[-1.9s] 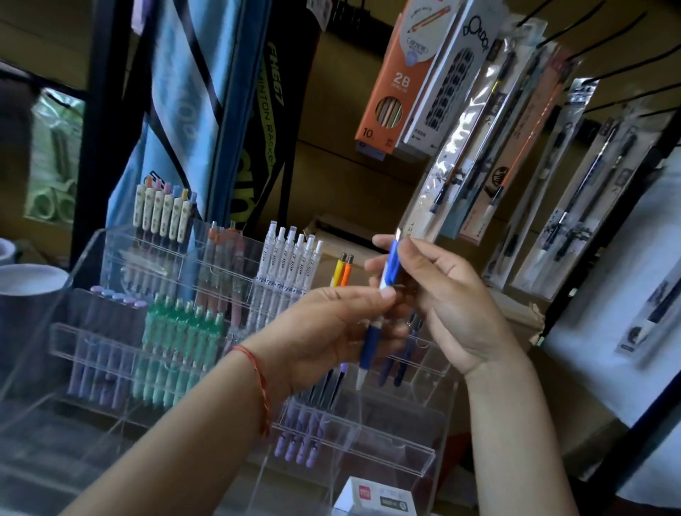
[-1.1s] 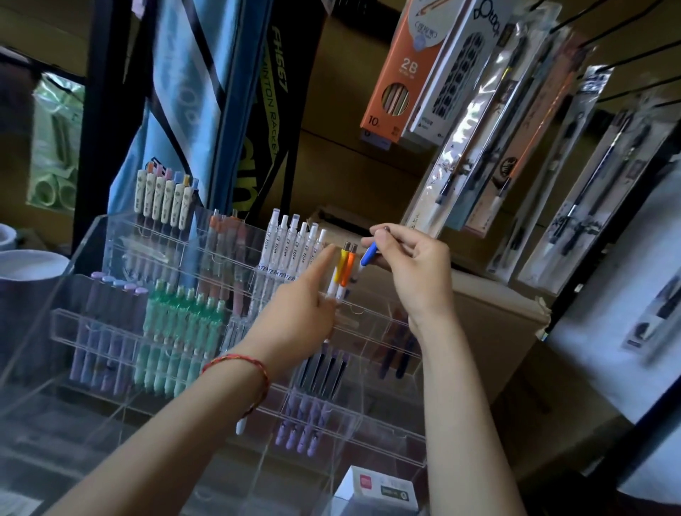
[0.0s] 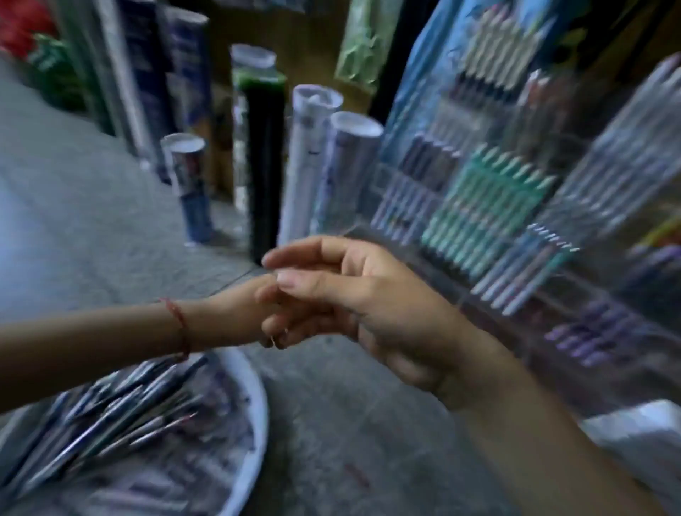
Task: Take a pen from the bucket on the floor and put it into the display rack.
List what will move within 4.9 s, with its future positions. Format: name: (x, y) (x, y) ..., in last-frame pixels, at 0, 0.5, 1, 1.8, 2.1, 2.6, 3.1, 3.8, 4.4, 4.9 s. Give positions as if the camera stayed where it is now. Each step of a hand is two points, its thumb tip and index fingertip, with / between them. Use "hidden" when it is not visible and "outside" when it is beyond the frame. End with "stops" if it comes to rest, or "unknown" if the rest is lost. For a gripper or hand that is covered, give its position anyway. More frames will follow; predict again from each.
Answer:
pink pen with red clip: (149, 436) (149, 436) (144, 431) (218, 411) (450, 202) outside (555, 132) hidden hidden hidden
translucent blue pen: hidden (206, 367) (206, 367) (206, 367) (206, 367) (206, 367) (206, 367) (206, 367) (203, 384) (247, 375)
left hand: (317, 319)/(302, 336) (74, 472)/(96, 452) (114, 457)/(117, 454) (221, 396)/(230, 409) (473, 212)/(465, 197) (557, 170)/(587, 159) (490, 101)/(534, 87) (116, 399)/(105, 417) (147, 407)/(160, 401) (241, 397)/(226, 395)
right hand: (269, 277)/(266, 263) (181, 431)/(180, 408) (171, 409)/(169, 413) (228, 359)/(222, 356) (470, 158)/(475, 134) outside (571, 73)/(572, 84) (228, 386)/(213, 392) (223, 415)/(237, 394) (226, 377)/(234, 364)

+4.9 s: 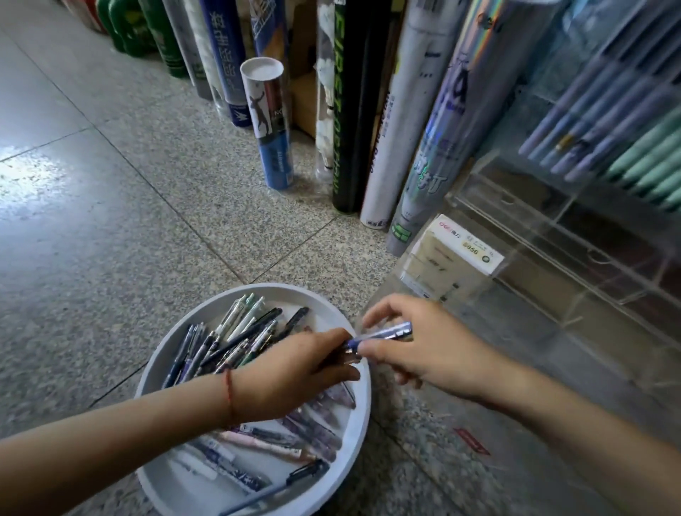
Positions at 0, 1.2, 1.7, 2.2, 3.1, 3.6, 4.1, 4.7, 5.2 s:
blue-gray pen with silver clip: (351, 347) hidden hidden hidden hidden hidden hidden outside hidden

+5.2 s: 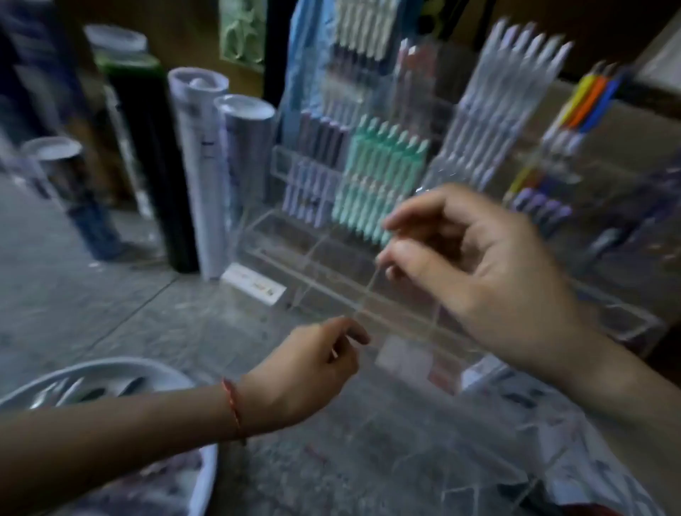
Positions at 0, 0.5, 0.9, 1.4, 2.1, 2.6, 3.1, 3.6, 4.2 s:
purple pen with silver clip: hidden hidden hidden hidden (193, 401) (226, 351) (342, 195) (327, 152) (255, 197)
purple pen with silver clip: hidden hidden hidden hidden (182, 402) (198, 342) (313, 178) (246, 169) (241, 203)
left hand: (350, 349)/(369, 342) outside outside outside/(110, 501) (191, 428)/(175, 433) (226, 351)/(244, 366) (339, 194)/(353, 217) (262, 176)/(278, 158) (260, 205)/(271, 196)
right hand: (384, 248)/(382, 235) (164, 475)/(165, 454) (122, 513)/(171, 434) (146, 501)/(163, 476) (181, 413)/(180, 399) (251, 299)/(255, 297) (376, 154)/(378, 135) (342, 113)/(356, 78) (258, 176)/(258, 162)

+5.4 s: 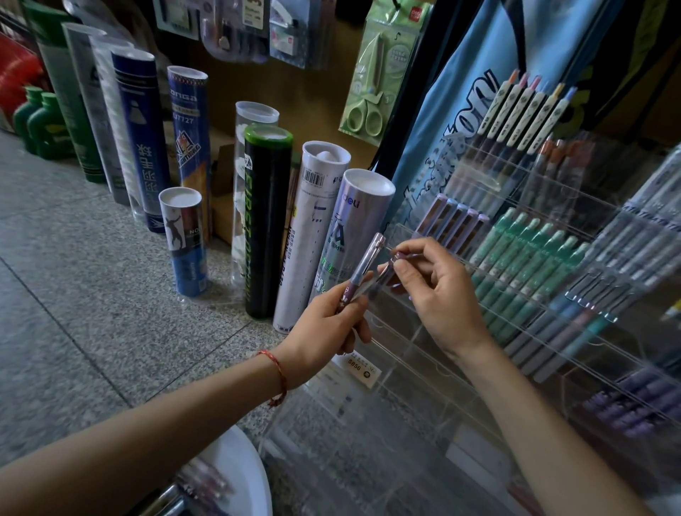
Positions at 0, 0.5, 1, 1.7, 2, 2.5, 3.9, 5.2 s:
purple pen with silver clip: (375, 285) (364, 291) (373, 290) (371, 298) (370, 302) (369, 308) stops
purple pen with silver clip: (352, 288) (352, 289) (353, 288) (389, 289) (427, 248) (390, 290) (375, 311) (375, 311)
left hand: (367, 295)/(374, 302) (367, 296)/(376, 305) (366, 290)/(370, 281) (404, 297)/(401, 312) (405, 300)/(393, 268) (372, 312)/(389, 264) outside outside
right hand: (391, 259)/(389, 252) (374, 266)/(366, 250) (368, 280)/(367, 281) (414, 244)/(406, 231) (466, 207)/(463, 189) (396, 259)/(397, 251) outside outside

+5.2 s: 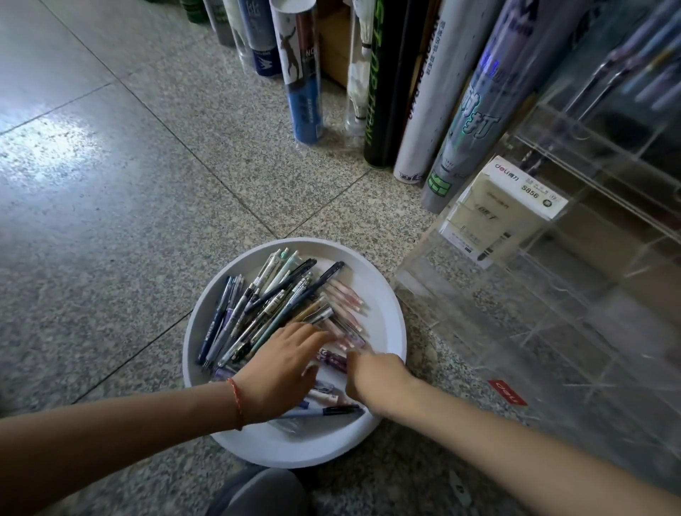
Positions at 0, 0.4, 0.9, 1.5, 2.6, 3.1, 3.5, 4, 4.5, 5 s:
purple pen with silver clip: hidden (388, 328) (485, 228) outside hidden hidden (644, 95) stops
purple pen with silver clip: hidden (401, 301) (477, 189) (557, 70) (621, 82) outside outside outside outside (632, 107)
purple pen with silver clip: hidden (391, 297) (457, 189) (540, 72) (588, 81) (630, 56) (588, 46) (570, 60) (572, 69) (571, 68)
left hand: (319, 363)/(335, 337) (419, 321)/(417, 334) (496, 215)/(511, 214) (574, 71)/(601, 49) (646, 53)/(646, 105) (662, 65)/(679, 94) (622, 56)/(658, 39) (591, 63)/(628, 52) (593, 70)/(624, 73) (591, 68)/(627, 74)
right hand: (357, 371)/(354, 355) (420, 284)/(424, 256) (548, 174)/(538, 155) outside outside outside outside outside outside (612, 97)/(671, 65)

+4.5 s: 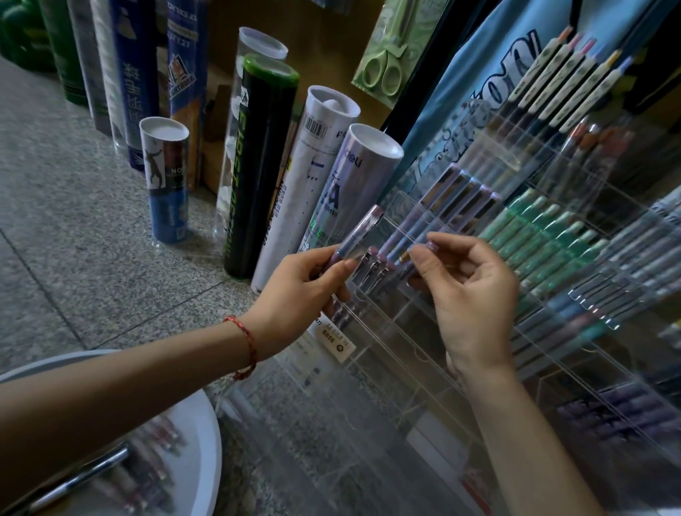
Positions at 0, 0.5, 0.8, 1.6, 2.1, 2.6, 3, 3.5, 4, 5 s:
purple pen with silver clip: (404, 271) (378, 289) (381, 293) (381, 293) (381, 293) (381, 293) (381, 293) (381, 293) (381, 293) hidden
purple pen with silver clip: (339, 255) (339, 254) (348, 251) (501, 210) (413, 272) (410, 280) (408, 280) (397, 295) (385, 298) hidden
left hand: (355, 259)/(365, 268) (354, 257)/(367, 270) (346, 252)/(355, 270) (369, 250)/(390, 234) (358, 301)/(382, 231) (353, 304)/(379, 230) (350, 304)/(379, 231) (349, 303)/(380, 231) (345, 295)/(359, 214) outside
right hand: (407, 246)/(425, 237) (373, 276)/(395, 268) (383, 264)/(407, 229) (548, 189)/(574, 170) (417, 248)/(430, 237) (409, 258)/(429, 250) (410, 255)/(429, 246) (398, 275)/(412, 264) (383, 297)/(407, 249) outside

